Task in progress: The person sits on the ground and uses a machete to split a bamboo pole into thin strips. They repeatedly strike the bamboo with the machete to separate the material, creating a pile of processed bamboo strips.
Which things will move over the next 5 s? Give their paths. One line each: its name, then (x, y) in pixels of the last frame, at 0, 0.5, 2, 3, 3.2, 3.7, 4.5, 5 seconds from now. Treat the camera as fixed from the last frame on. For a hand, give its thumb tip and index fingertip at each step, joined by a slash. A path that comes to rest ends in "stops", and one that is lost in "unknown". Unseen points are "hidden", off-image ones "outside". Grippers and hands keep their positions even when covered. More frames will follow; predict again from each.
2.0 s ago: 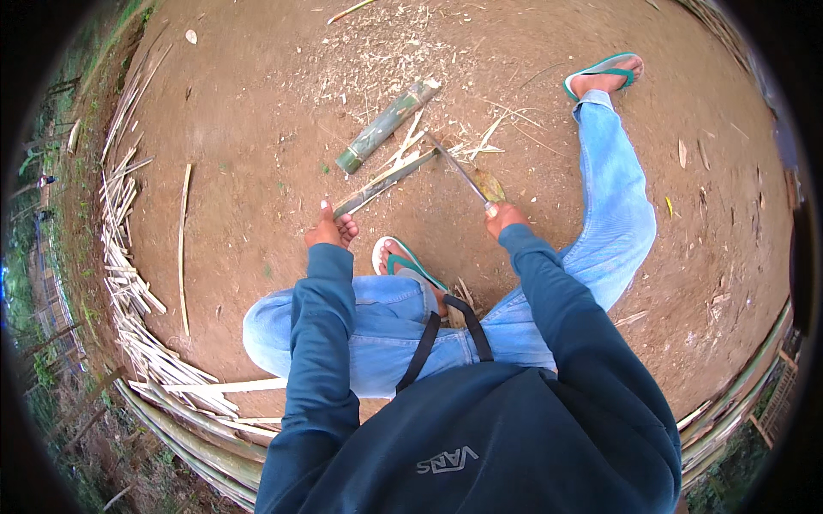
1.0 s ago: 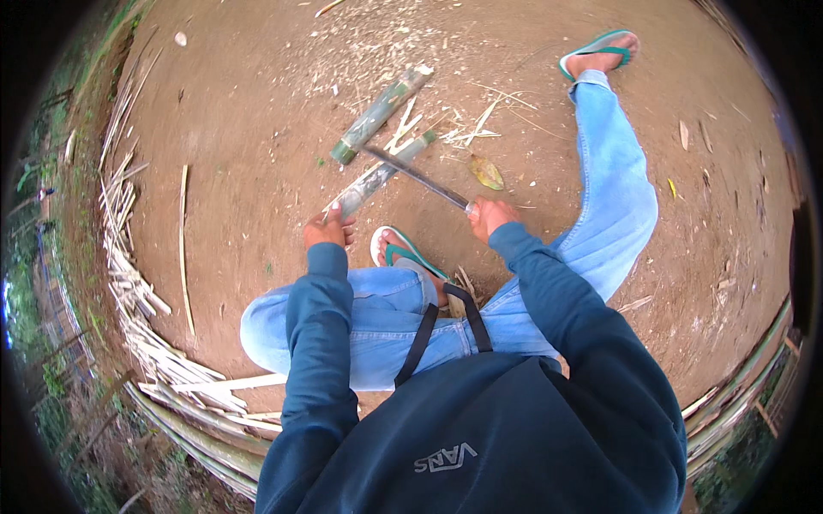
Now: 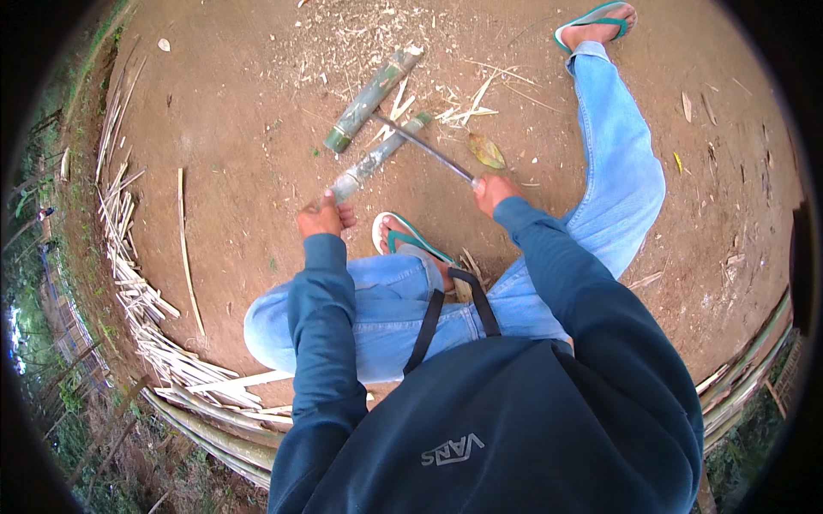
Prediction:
machete with orange handle: (432, 152) (460, 136) (460, 117) (435, 160) (395, 169) (386, 190) (406, 166) (402, 164)
short split bamboo slat with green back: (379, 155) (373, 154) (412, 154) (353, 170) (372, 162) (360, 181) (372, 168) (340, 164)
left hand: (328, 195)/(334, 204) (332, 186)/(331, 184) (423, 184)/(420, 163) (313, 185)/(324, 190) (322, 175)/(334, 179) (335, 190)/(337, 203) (326, 187)/(336, 192) (318, 191)/(316, 199)
right hand: (478, 192)/(483, 186) (484, 179)/(492, 175) (449, 143)/(445, 162) (444, 198)/(461, 191) (445, 214)/(457, 203) (447, 227)/(453, 217) (457, 212)/(460, 202) (460, 198)/(463, 193)

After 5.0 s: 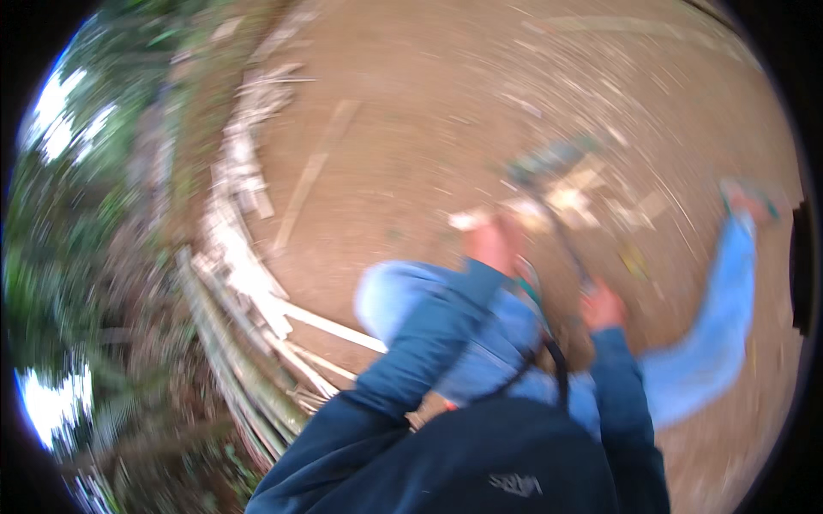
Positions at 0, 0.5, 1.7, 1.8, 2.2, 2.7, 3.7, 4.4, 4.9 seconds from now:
machete with orange handle: (566, 242) (609, 261) (581, 265) (561, 248) (572, 244) (581, 258) (597, 254) (542, 256) (591, 250)
short split bamboo slat with green back: (540, 216) (554, 239) (550, 226) (534, 228) (547, 228) (563, 241) (561, 233) (566, 239) (575, 242)
left hand: (511, 224)/(503, 229) (534, 229)/(526, 238) (493, 224)/(491, 216) (483, 217)/(480, 209) (490, 215)/(492, 204) (506, 236)/(517, 226) (520, 229)/(527, 225) (516, 242)/(527, 235) (523, 244)/(533, 235)
right hand: (592, 299)/(596, 296) (612, 303)/(618, 297) (585, 309)/(588, 308) (583, 311)/(587, 308) (578, 304)/(580, 298) (582, 321)/(585, 315) (604, 306)/(608, 306) (577, 317)/(584, 310) (597, 308)/(602, 305)

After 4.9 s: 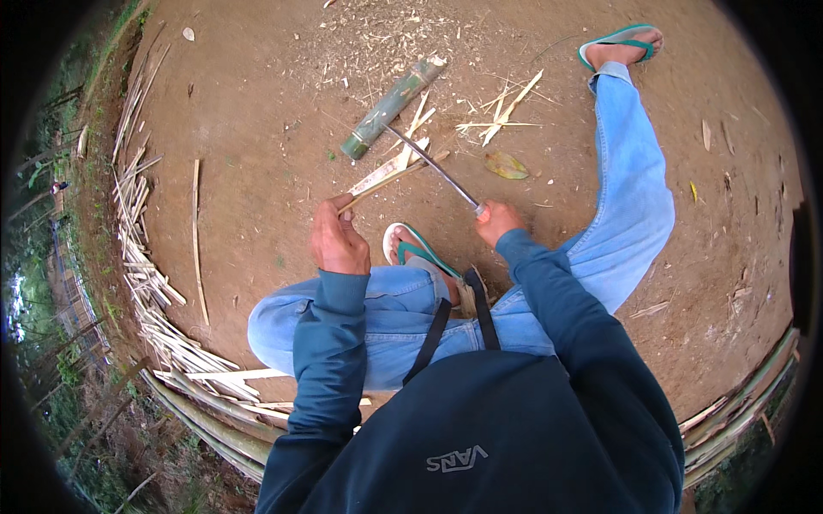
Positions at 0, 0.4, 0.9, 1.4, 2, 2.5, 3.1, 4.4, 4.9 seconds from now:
machete with orange handle: (438, 170) (467, 163) (407, 188) (430, 177) (434, 163) (460, 156) (430, 167) (407, 179) (474, 169)
short split bamboo slat with green back: (392, 180) (371, 174) (381, 191) (376, 195) (374, 199) (367, 186) (362, 188) (359, 188) (364, 182)
left hand: (340, 215)/(344, 200) (344, 208)/(342, 190) (354, 207)/(349, 206) (352, 207)/(354, 208) (351, 205)/(354, 207) (343, 184)/(348, 185) (353, 187)/(344, 189) (341, 194)/(335, 188) (344, 189)/(335, 182)
right hand: (476, 220)/(481, 214) (488, 207)/(493, 210) (455, 231)/(463, 225) (470, 219)/(476, 212) (486, 205)/(491, 200) (483, 202)/(487, 198) (470, 220)/(479, 216) (456, 226)/(466, 222) (494, 204)/(500, 203)

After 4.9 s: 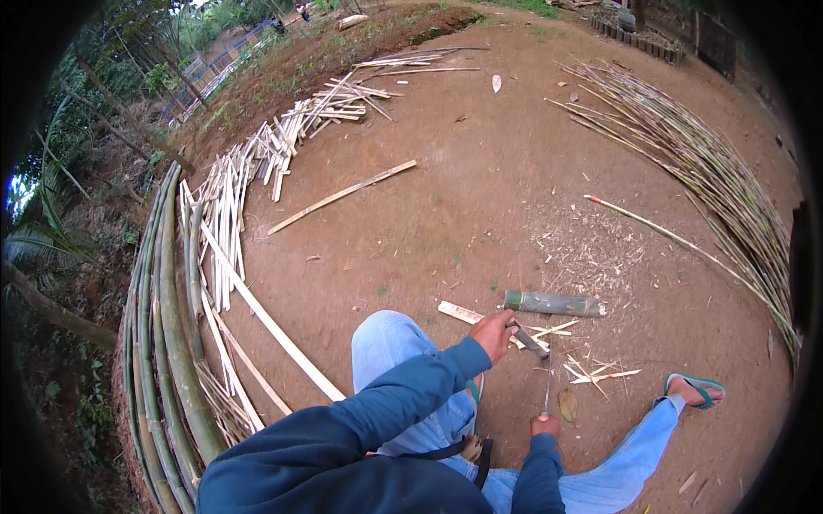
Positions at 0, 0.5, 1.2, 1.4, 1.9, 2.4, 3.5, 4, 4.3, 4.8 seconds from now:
machete with orange handle: (547, 389) (521, 379) (532, 384) (512, 364) (527, 369) (521, 367) (524, 378) (537, 376) (532, 383) (530, 380)
short split bamboo slat with green back: (526, 339) (503, 330) (517, 333) (520, 335) (517, 338) (513, 339) (501, 345) (518, 342) (513, 347) (513, 349)
left hand: (514, 329)/(513, 319) (495, 325)/(494, 320) (496, 318)/(499, 316) (496, 319)/(500, 317) (494, 318)/(492, 317) (489, 318)/(486, 309) (485, 326)/(482, 328) (498, 328)/(491, 322) (503, 332)/(494, 323) (505, 331)/(499, 318)
right hand: (533, 419)/(536, 422) (519, 414)/(525, 414) (522, 417)/(526, 418) (517, 415)/(521, 414) (519, 416)/(522, 414) (515, 415)/(518, 414) (514, 417)/(517, 417) (524, 413)/(526, 415) stops

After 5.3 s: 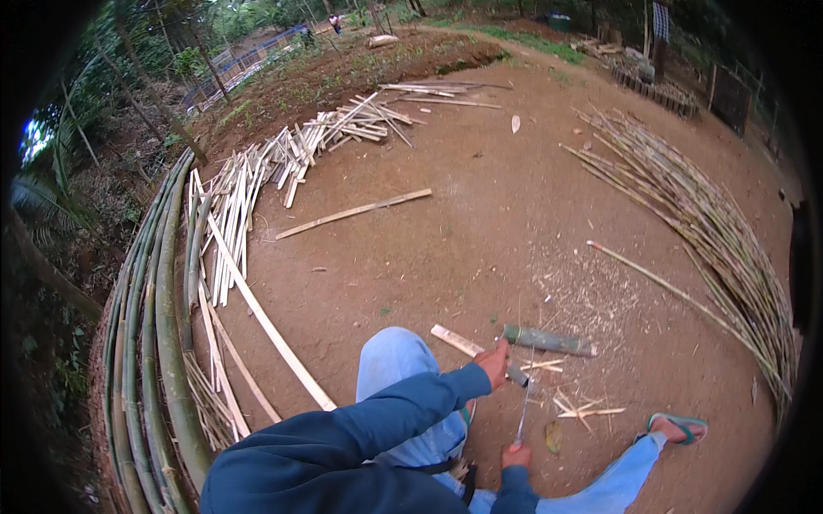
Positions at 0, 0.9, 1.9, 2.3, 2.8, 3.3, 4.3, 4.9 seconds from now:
machete with orange handle: (523, 412) (523, 416) (573, 410) (570, 405) (525, 420) (503, 396) (500, 378) (515, 396)
short split bamboo slat with green back: (514, 374) (513, 378) (546, 382) (552, 388) (531, 392) (525, 386) (520, 377) (519, 378)
left hand: (508, 364)/(504, 351) (510, 367)/(507, 354) (554, 363)/(554, 356) (557, 365)/(563, 361) (516, 370)/(518, 368) (505, 366)/(505, 364) (498, 363)/(503, 357) (497, 363)/(500, 355)
right hand: (507, 444)/(513, 444) (507, 447)/(512, 448) (522, 448)/(527, 448) (522, 442)/(524, 447) (506, 433)/(511, 440) (492, 441)/(494, 444) (491, 428)/(492, 434) (496, 435)/(499, 438)

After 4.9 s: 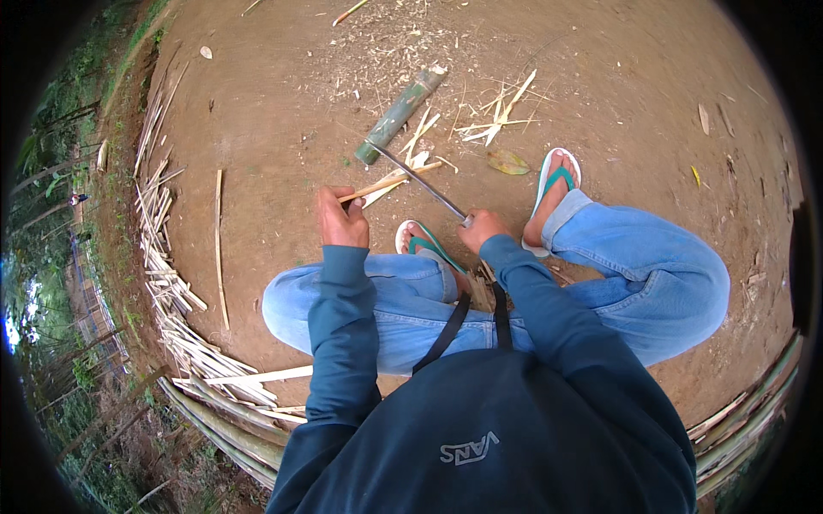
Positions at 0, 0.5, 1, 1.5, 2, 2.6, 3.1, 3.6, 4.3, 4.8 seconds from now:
machete with orange handle: (424, 185) (400, 193) (459, 192) (424, 190) (411, 190) (366, 198) (432, 179) (436, 195) (385, 183) (384, 181)
right hand: (456, 228)/(465, 224) (450, 231)/(458, 224) (479, 228)/(488, 231) (449, 230)/(458, 227) (452, 231)/(461, 223) (416, 236)/(431, 237) (462, 227)/(469, 223) (455, 224)/(464, 224) (424, 233)/(430, 225) (423, 231)/(431, 226)

